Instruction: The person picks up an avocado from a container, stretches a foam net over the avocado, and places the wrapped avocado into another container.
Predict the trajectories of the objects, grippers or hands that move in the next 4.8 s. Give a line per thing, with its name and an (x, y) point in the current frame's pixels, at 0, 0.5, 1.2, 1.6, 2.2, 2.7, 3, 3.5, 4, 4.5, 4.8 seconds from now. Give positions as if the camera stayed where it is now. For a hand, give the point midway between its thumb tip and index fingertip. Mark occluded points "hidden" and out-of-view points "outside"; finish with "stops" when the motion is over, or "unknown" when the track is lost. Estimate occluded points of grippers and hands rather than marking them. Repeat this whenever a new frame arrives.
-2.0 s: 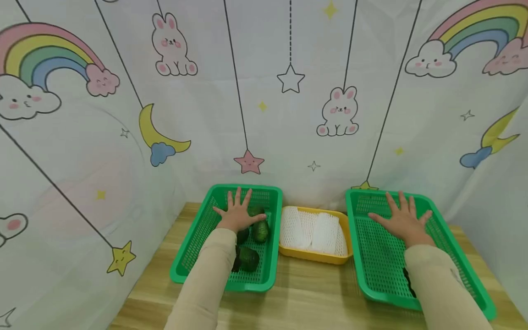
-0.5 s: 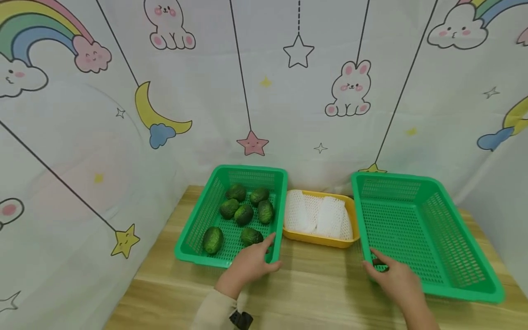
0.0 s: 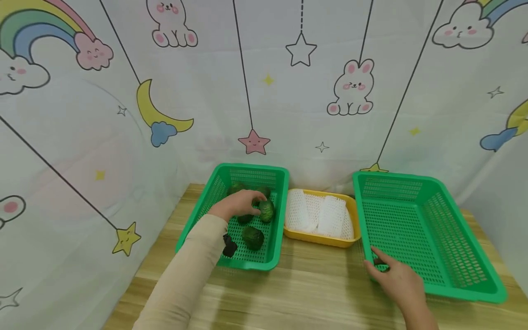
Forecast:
dark green avocado: (253, 238) (253, 239) (256, 232) (262, 219) (266, 211) (287, 220) (304, 226) (316, 236) (319, 240) (324, 250) (322, 258)
left hand: (260, 207) (255, 230) (255, 227) (259, 218) (266, 211) (286, 217) (302, 223) (314, 233) (317, 238) (321, 247) (320, 254)

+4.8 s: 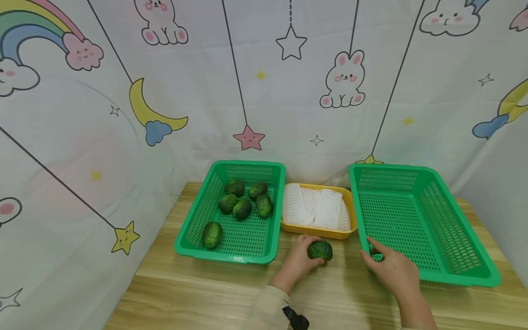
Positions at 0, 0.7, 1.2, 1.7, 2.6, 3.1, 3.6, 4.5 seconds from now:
white foam net sleeve: (328, 209) (328, 209) (328, 209) (328, 209) (328, 206) (327, 204) (308, 215) (297, 224)
left hand: (317, 247) (315, 251) (314, 252) (313, 252) (291, 226) (282, 222) (298, 219) (309, 227)
right hand: (355, 243) (355, 242) (355, 242) (355, 243) (316, 213) (324, 203) (312, 207) (305, 217)

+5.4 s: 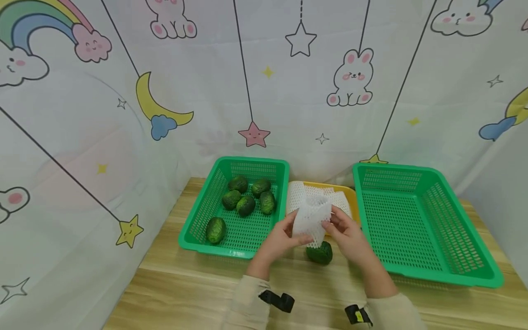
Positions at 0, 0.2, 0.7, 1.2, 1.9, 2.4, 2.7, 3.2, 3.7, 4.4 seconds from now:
dark green avocado: (319, 252) (319, 252) (319, 251) (325, 223) (326, 205) (313, 207) (319, 208) (315, 212) (304, 219) (301, 221)
white foam net sleeve: (312, 220) (307, 217) (293, 215) (295, 216) (299, 219) (298, 222) (298, 222) (298, 221) (296, 224) (295, 224)
left hand: (305, 222) (303, 218) (292, 219) (297, 221) (296, 221) (299, 223) (297, 222) (296, 223) (296, 222) (301, 225)
right hand: (316, 211) (315, 213) (316, 247) (322, 220) (319, 200) (310, 200) (315, 204) (308, 210) (300, 218) (298, 216)

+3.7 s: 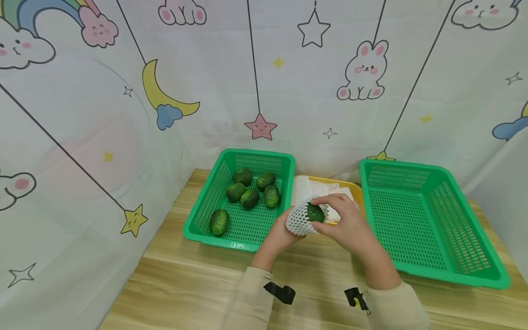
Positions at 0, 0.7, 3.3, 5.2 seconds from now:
dark green avocado: (311, 214) (307, 217) hidden (379, 193)
white foam net sleeve: (302, 219) (300, 219) hidden (379, 194)
left hand: (301, 218) (306, 220) (296, 207) unknown

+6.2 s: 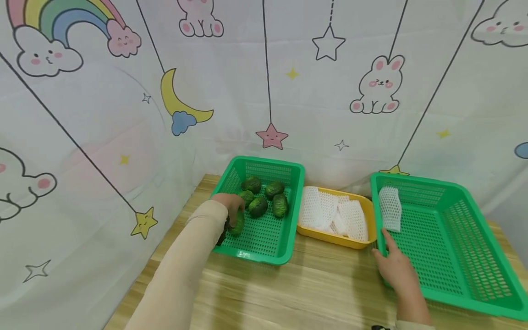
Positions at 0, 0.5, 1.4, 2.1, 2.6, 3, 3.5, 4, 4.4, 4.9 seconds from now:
bright green avocado: (254, 212) (273, 200) (342, 242) (337, 262) (334, 263) (334, 263) (334, 263) (334, 263) (334, 263) (329, 262)
white foam net sleeve: (310, 206) (310, 206) (310, 206) (310, 206) (310, 206) (312, 205) (307, 211) (323, 217) (303, 212) (306, 214)

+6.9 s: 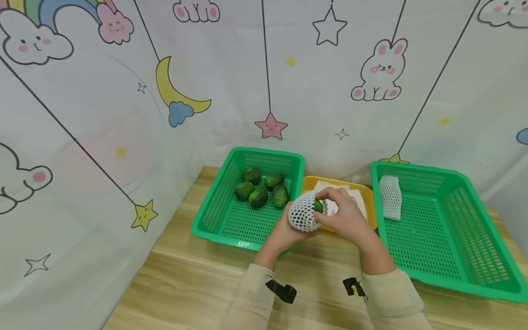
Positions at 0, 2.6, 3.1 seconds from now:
bright green avocado: (310, 210) (414, 198) (411, 199)
white foam net sleeve: (304, 213) (412, 201) (409, 201)
right hand: (309, 206) (411, 195) (408, 194)

